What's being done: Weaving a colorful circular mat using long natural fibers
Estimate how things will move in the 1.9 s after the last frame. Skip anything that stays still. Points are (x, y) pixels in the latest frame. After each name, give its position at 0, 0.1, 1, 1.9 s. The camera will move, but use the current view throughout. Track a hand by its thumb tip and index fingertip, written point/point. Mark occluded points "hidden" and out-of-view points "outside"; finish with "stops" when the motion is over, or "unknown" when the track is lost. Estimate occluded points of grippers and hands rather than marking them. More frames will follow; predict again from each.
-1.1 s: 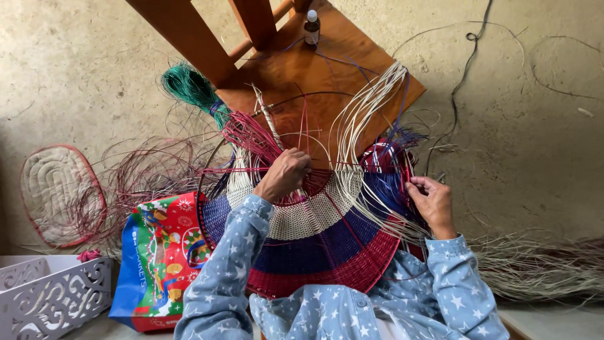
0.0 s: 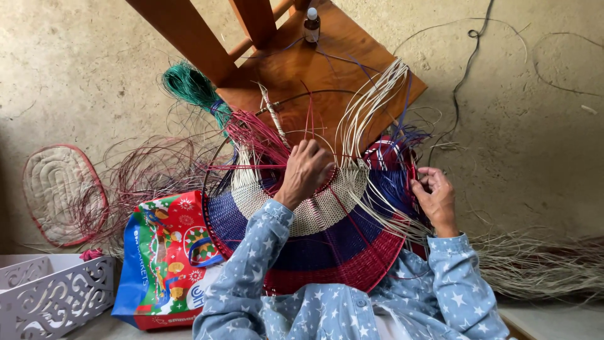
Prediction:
left hand: (333, 164)/(328, 158) (333, 162)/(329, 154) (238, 85)/(244, 87) (308, 162)/(300, 164)
right hand: (412, 183)/(418, 170) (411, 183)/(417, 171) (338, 148)/(339, 148) (355, 155)/(353, 142)

